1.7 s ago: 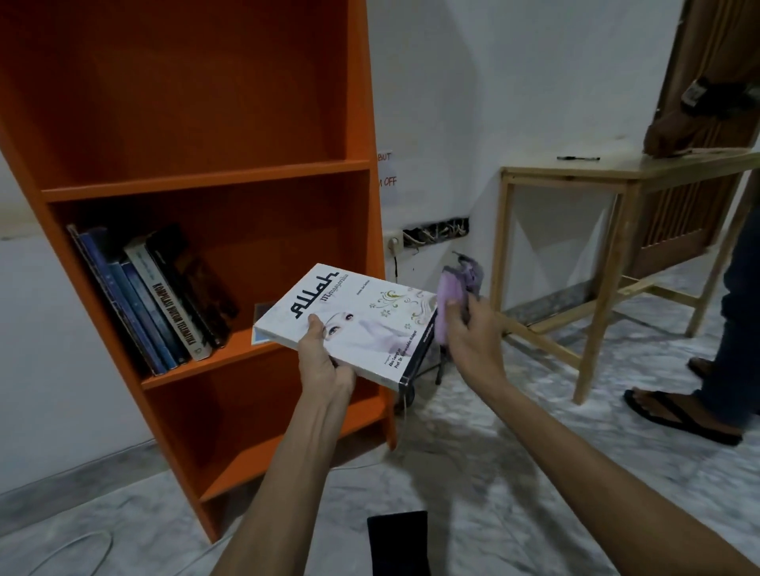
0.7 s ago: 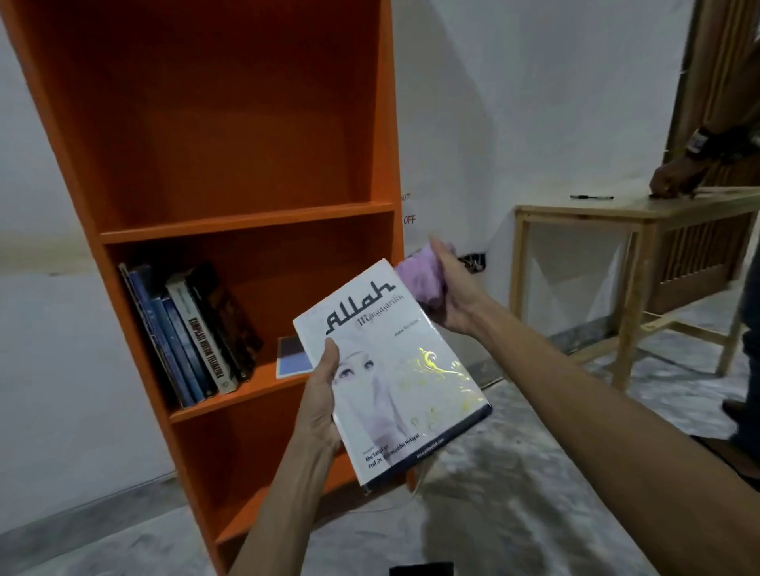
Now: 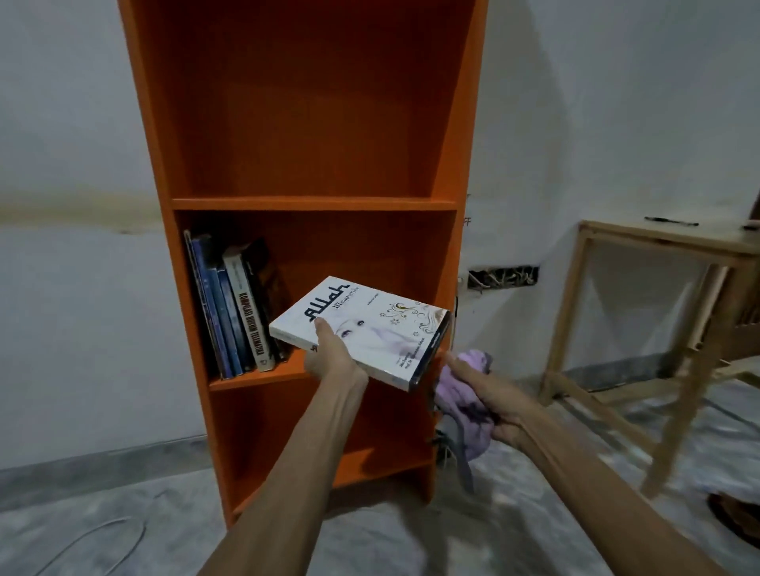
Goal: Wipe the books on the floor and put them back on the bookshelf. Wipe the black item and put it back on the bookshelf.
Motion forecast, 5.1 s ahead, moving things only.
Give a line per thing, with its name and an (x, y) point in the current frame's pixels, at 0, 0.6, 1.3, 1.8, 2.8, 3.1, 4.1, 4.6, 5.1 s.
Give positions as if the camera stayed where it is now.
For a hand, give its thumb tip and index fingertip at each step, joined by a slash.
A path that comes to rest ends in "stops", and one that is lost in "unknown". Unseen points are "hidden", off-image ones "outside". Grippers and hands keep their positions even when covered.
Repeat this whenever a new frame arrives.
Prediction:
white paperback titled Allah: (362, 330) (367, 333) (360, 335) (358, 327) (280, 289) (271, 308) (276, 301) stops
purple and grey rag: (463, 406) (427, 364) (392, 343) (389, 340) (298, 340) (292, 341) (440, 487) outside outside
thin blue booklet: (297, 352) (297, 352) (297, 352) (345, 336) hidden hidden hidden hidden hidden
left hand: (329, 315)/(332, 328) (364, 328)/(361, 337) (359, 346)/(363, 367) (347, 326)/(342, 335) (293, 277)/(267, 255) (268, 277)/(254, 263) (384, 479)/(364, 440) outside outside
right hand: (441, 354)/(444, 379) (417, 333)/(432, 343) (398, 364)/(392, 341) (400, 368)/(400, 350) (282, 345)/(292, 341) (286, 352)/(289, 348) (426, 439)/(437, 479) (481, 567)/outside outside

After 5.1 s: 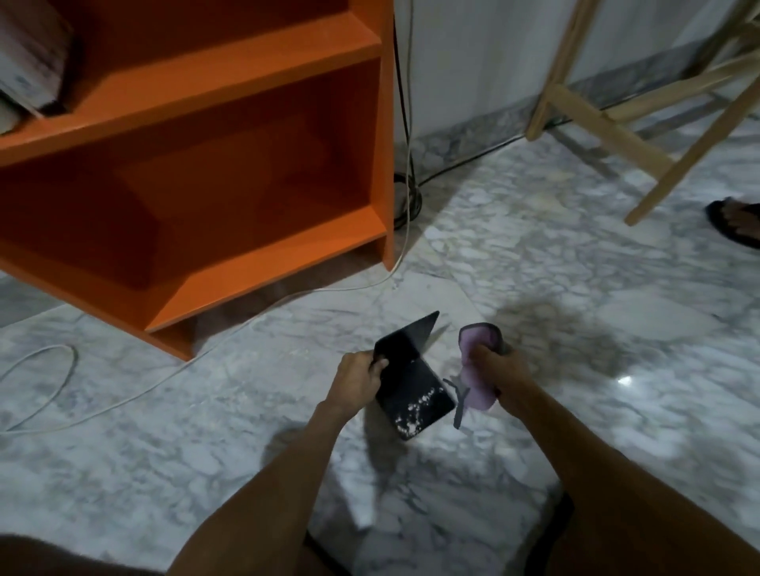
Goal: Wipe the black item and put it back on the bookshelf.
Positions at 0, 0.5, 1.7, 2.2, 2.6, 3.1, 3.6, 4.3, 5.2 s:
purple and grey rag: (476, 366) (525, 246) (536, 200) outside (385, 8) (348, 75) outside (120, 79) (277, 27)
black metal bookend: (411, 375) (488, 292) hidden hidden hidden hidden hidden hidden outside
left hand: (383, 360)/(376, 374) (424, 265)/(433, 272) outside/(3, 88) (151, 160)/(162, 160) unknown
right hand: (467, 350)/(470, 362) (474, 259)/(503, 206) (518, 198)/(528, 181) outside outside (357, 63)/(344, 38) outside (173, 146)/(194, 155) (230, 0)/outside

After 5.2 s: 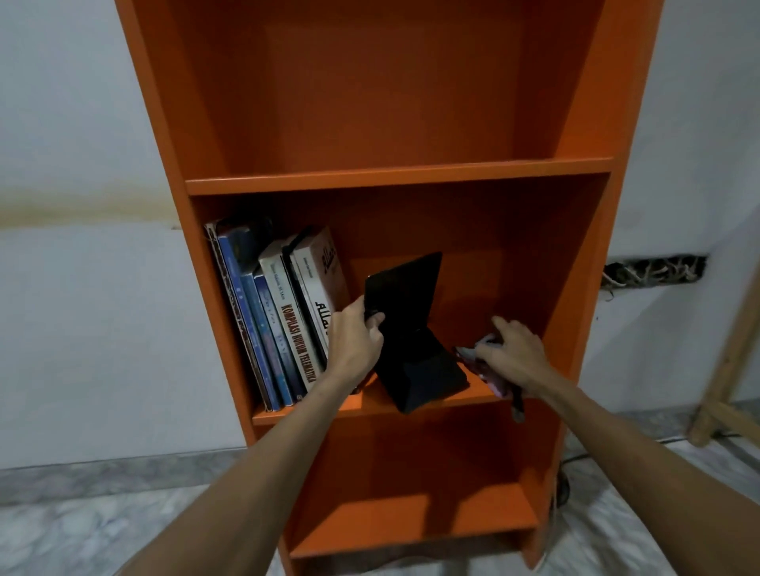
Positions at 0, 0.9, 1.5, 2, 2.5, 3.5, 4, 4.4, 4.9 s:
white paperback titled Allah: (323, 297) (329, 308) (333, 302) (344, 297) (329, 313) stops
black metal bookend: (410, 335) (419, 342) (408, 348) (391, 344) (380, 339) (372, 344) (343, 344) stops
cream book with red spine title: (292, 318) (290, 308) (297, 299) (311, 297) (292, 320) stops
dark-covered book: (305, 306) (305, 301) (312, 294) (322, 286) (306, 315) stops
bunch of thin blue books: (255, 321) (255, 321) (255, 321) (255, 321) (255, 321) (274, 305) (252, 306) stops
left hand: (376, 313)/(381, 299) (328, 333)/(277, 314) (352, 309)/(287, 305) (351, 292)/(301, 289) (322, 305)/(279, 304) (305, 318)/(285, 327) (279, 355)/(261, 358) (282, 383)/(276, 380) (299, 382)/(289, 378)
right hand: (470, 351)/(491, 319) (447, 343)/(447, 324) (430, 366)/(432, 331) (404, 375)/(409, 331) (385, 380)/(391, 350) (378, 382)/(379, 363) (348, 385)/(338, 365) (348, 385)/(340, 366) (349, 383)/(337, 354)

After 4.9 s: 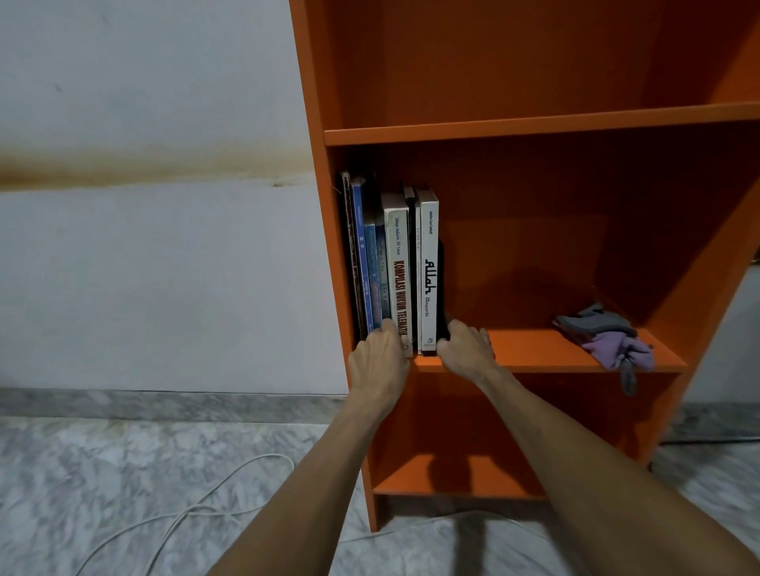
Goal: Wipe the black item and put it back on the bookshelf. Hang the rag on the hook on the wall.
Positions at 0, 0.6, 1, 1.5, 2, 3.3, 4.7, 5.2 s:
purple and grey rag: (607, 340) (607, 340) (607, 340) (598, 333) (476, 350) (302, 488) outside outside
left hand: (402, 335)/(392, 331) (427, 320)/(399, 321) (423, 332)/(398, 335) (409, 357)/(402, 347) (405, 377)/(405, 347) (290, 500)/(284, 490) outside outside
right hand: (444, 342)/(430, 314) (440, 339)/(432, 314) (437, 346)/(438, 331) (560, 328)/(586, 318) (491, 371)/(461, 341) (316, 495)/(308, 481) outside outside

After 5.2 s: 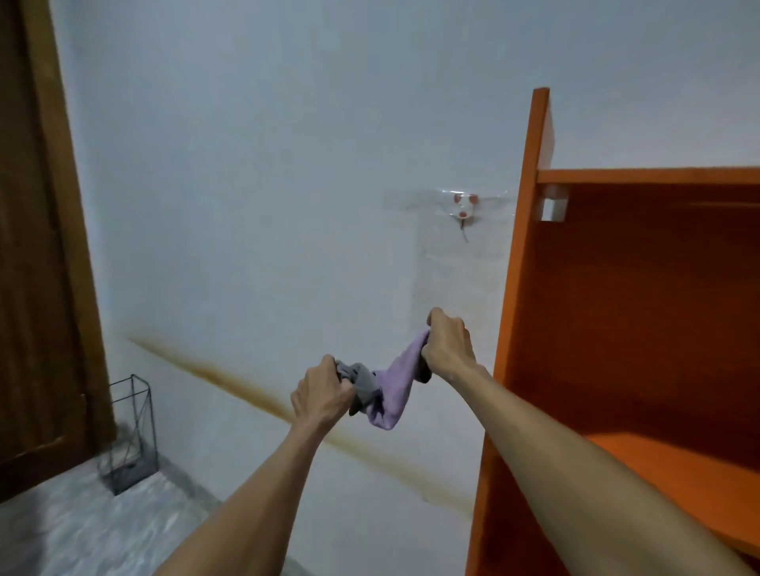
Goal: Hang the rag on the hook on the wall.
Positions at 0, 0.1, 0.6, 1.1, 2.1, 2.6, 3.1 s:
purple and grey rag: (387, 386) (392, 368) (424, 313) (427, 324) (432, 328) (435, 326) (433, 334)
left hand: (340, 375)/(336, 375) (346, 362)/(343, 362) (405, 322)/(412, 308) (430, 280)/(429, 283) (445, 276)/(446, 284) (446, 278)/(447, 285) (451, 299)/(451, 305)
right hand: (437, 339)/(433, 331) (440, 319)/(434, 316) (437, 260)/(433, 262) (454, 250)/(446, 252) (464, 235)/(455, 242) (466, 237)/(466, 245) (459, 252)/(453, 261)

